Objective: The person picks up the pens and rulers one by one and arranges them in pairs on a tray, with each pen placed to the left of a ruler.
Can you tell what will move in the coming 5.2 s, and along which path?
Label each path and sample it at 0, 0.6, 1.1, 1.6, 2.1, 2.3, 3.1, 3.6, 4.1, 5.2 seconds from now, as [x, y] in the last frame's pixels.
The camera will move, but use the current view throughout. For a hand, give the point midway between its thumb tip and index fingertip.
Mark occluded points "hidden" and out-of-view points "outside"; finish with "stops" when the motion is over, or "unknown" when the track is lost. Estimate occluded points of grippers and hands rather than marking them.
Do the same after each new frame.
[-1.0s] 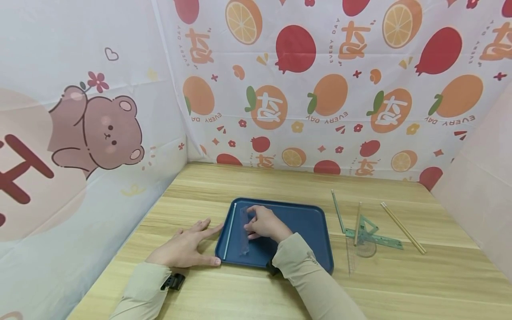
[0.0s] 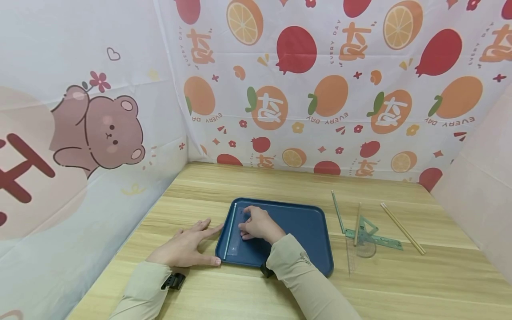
right hand: [227, 219] [226, 219] [231, 219] [238, 215] [249, 212] [253, 212] [269, 213] [281, 213] [296, 208] [335, 205]

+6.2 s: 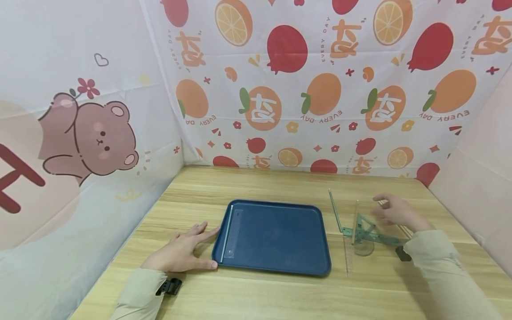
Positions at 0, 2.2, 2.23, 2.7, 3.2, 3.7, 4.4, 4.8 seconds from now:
yellow pencil with eraser tip: [401, 226] [398, 224] [398, 224] [396, 224] [392, 223] [390, 223] [386, 226] [382, 225]
right hand: [362, 206] [381, 217] [381, 217] [380, 219] [378, 221] [377, 221] [373, 219] [370, 217]

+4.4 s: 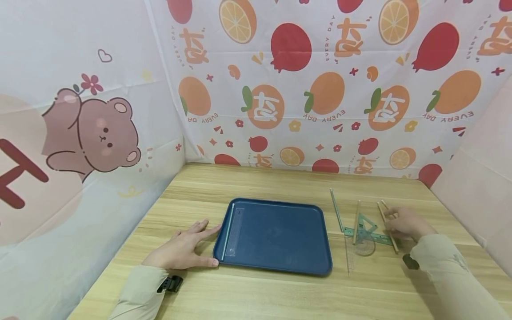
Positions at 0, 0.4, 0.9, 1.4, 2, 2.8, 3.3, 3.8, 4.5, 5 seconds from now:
yellow pencil with eraser tip: [388, 227] [384, 225] [372, 222] [363, 219] [354, 218] [338, 218] [327, 216] [313, 217] [296, 221] [283, 225]
right hand: [374, 220] [372, 218] [359, 213] [351, 211] [341, 210] [324, 208] [312, 208] [298, 208] [280, 212] [268, 216]

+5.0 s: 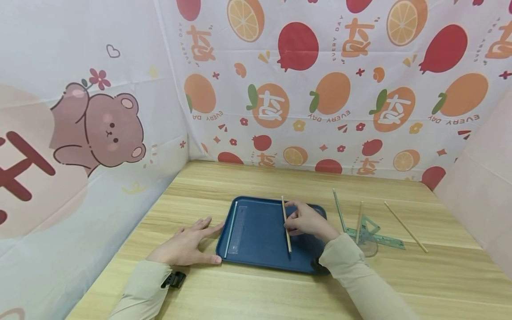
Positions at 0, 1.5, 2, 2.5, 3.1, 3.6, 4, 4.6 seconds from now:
yellow pencil with eraser tip: [286, 224] [261, 232] [257, 232] [251, 230] [246, 231] stops
right hand: [271, 215] [244, 224] [239, 224] [234, 222] [232, 221] [229, 223] stops

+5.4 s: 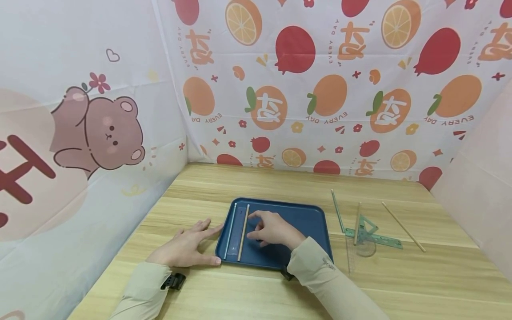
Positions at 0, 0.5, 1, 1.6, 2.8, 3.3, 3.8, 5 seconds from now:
right hand: [234, 228] [237, 228] [244, 225] [253, 225] [275, 224] [287, 224] [296, 226] [316, 225]

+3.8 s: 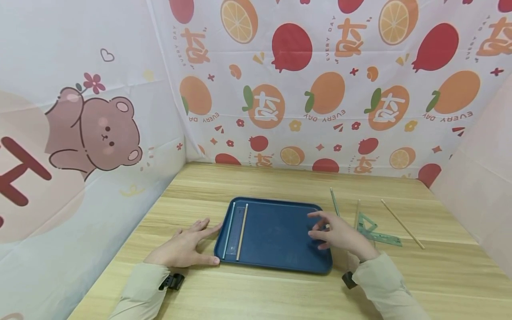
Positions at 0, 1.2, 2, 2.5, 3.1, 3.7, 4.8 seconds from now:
right hand: [295, 225] [315, 223] [332, 222] [342, 223] [350, 225] [350, 228] [350, 235]

